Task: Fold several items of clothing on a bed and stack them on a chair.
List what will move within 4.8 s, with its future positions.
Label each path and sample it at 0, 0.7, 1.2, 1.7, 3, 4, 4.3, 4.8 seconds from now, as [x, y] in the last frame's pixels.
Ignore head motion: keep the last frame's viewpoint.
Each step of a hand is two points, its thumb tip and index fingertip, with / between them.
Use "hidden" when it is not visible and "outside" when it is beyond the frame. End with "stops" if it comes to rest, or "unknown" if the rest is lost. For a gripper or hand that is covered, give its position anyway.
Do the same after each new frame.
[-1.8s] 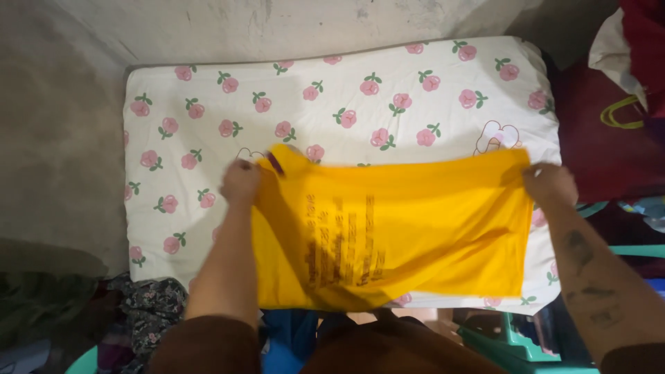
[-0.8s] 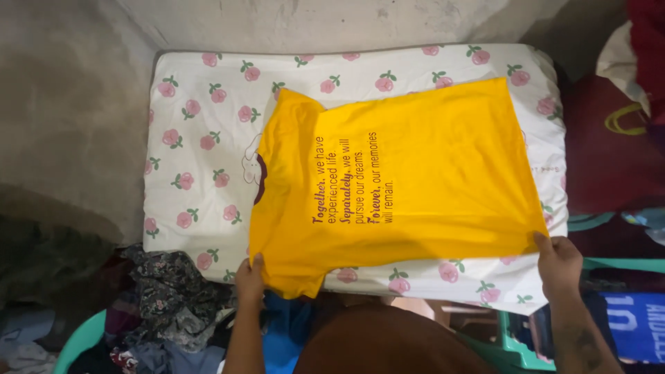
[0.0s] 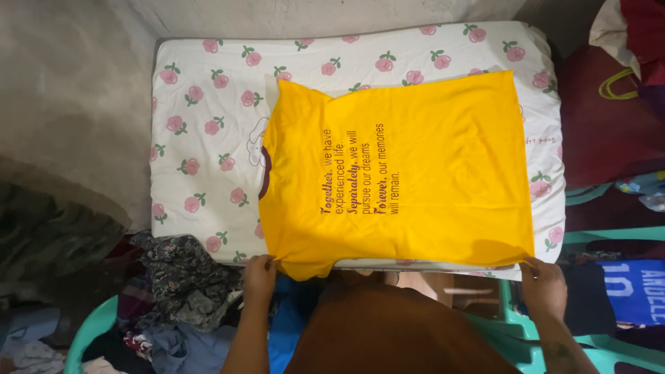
yellow printed T-shirt: [395, 175] [392, 177] [390, 175] [393, 200] [382, 190] [379, 224] [376, 227] [369, 226]
left hand: [275, 261]/[272, 258] [254, 205]/[256, 203] [270, 206]/[254, 204] [262, 220]/[249, 217] [270, 138]/[258, 140] [253, 248]/[247, 243] [239, 222]/[221, 211] [234, 205]/[227, 200]
right hand: [524, 268]/[530, 260] [547, 216]/[547, 216] [508, 208]/[530, 216] [505, 230]/[525, 212] [475, 133]/[469, 118] [499, 259]/[496, 254] [433, 248]/[435, 237] [286, 228]/[292, 210]

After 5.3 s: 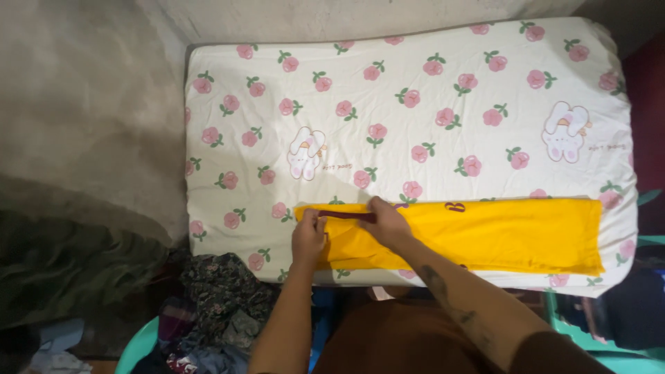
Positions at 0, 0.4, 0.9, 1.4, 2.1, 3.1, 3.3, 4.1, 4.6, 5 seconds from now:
yellow printed T-shirt: [442, 236] [448, 227] [445, 223] [451, 224] [426, 220] [384, 221] [377, 216] [400, 218] [364, 226] [406, 215]
left hand: [324, 217]/[317, 214] [388, 223]/[374, 205] [410, 225]/[382, 201] [574, 244]/[547, 216] [502, 238]/[491, 209] [394, 216]/[379, 199] [401, 221]/[392, 196] [440, 218]/[416, 197] [343, 217]/[333, 212] [355, 207]/[342, 200]
right hand: [359, 224]/[371, 212] [493, 222]/[513, 199] [579, 218]/[588, 220] [580, 225]/[579, 219] [504, 240]/[518, 205] [415, 240]/[424, 202] [409, 234]/[422, 195] [444, 218]/[445, 215] [385, 245]/[405, 223] [440, 207]/[441, 207]

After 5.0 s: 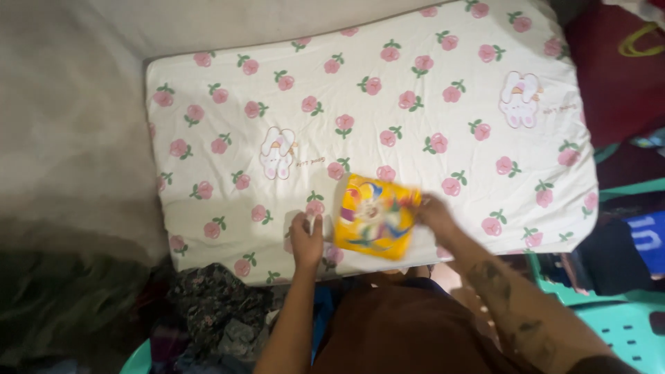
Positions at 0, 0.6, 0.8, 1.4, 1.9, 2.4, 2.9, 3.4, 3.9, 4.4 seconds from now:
yellow printed T-shirt: [375, 216] [404, 204] [412, 207] [414, 210] [408, 211] [405, 210] [410, 208] [416, 221] [416, 217] [569, 264]
left hand: [320, 219]/[306, 213] [379, 200]/[377, 202] [381, 190]/[376, 192] [374, 197]/[380, 195] [368, 192]/[376, 192] [374, 185]/[373, 193] [408, 205]/[395, 180] [398, 258]/[376, 225] [400, 209]/[389, 206] [551, 242]/[539, 233]
right hand: [404, 203]/[407, 202] [436, 195]/[438, 190] [433, 175]/[432, 176] [441, 174]/[439, 179] [435, 176]/[433, 186] [427, 191]/[429, 181] [411, 202]/[412, 175] [454, 251]/[462, 220] [435, 206]/[438, 215] [608, 272]/[588, 257]

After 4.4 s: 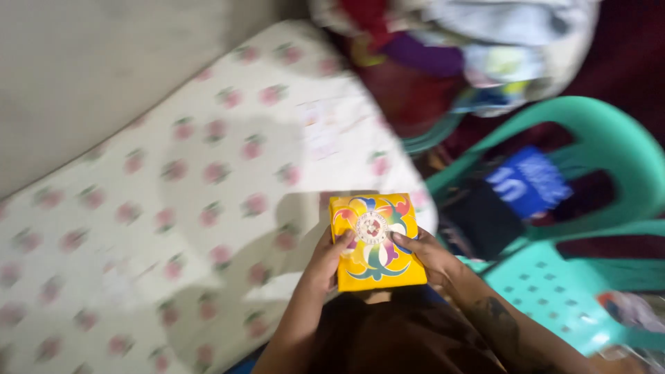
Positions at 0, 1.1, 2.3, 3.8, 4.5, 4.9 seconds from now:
yellow printed T-shirt: [375, 240] [507, 221] [525, 189] hidden hidden hidden
left hand: [350, 232]/[350, 224] [477, 213]/[471, 209] [542, 205]/[535, 182] outside outside outside
right hand: [393, 235]/[386, 226] [516, 244]/[520, 245] [544, 156]/[573, 146] outside outside [280, 370]/[266, 373]

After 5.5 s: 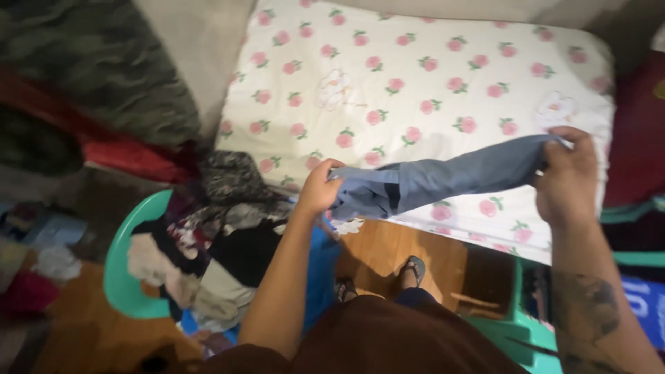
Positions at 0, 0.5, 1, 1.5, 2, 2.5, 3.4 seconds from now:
blue-gray T-shirt: [436, 179] [421, 207] [379, 190] [359, 180] [428, 177] [449, 91] [447, 126]
left hand: [342, 179]/[342, 167] [447, 180]/[438, 181] [371, 144]/[378, 142] [293, 108]/[295, 111] [306, 108]/[308, 98] outside [318, 160]/[313, 161]
right hand: [546, 144]/[552, 130] [450, 152]/[445, 147] [399, 229]/[395, 212] [447, 217]/[440, 201] [573, 181]/[568, 174] outside [539, 222]/[535, 229]

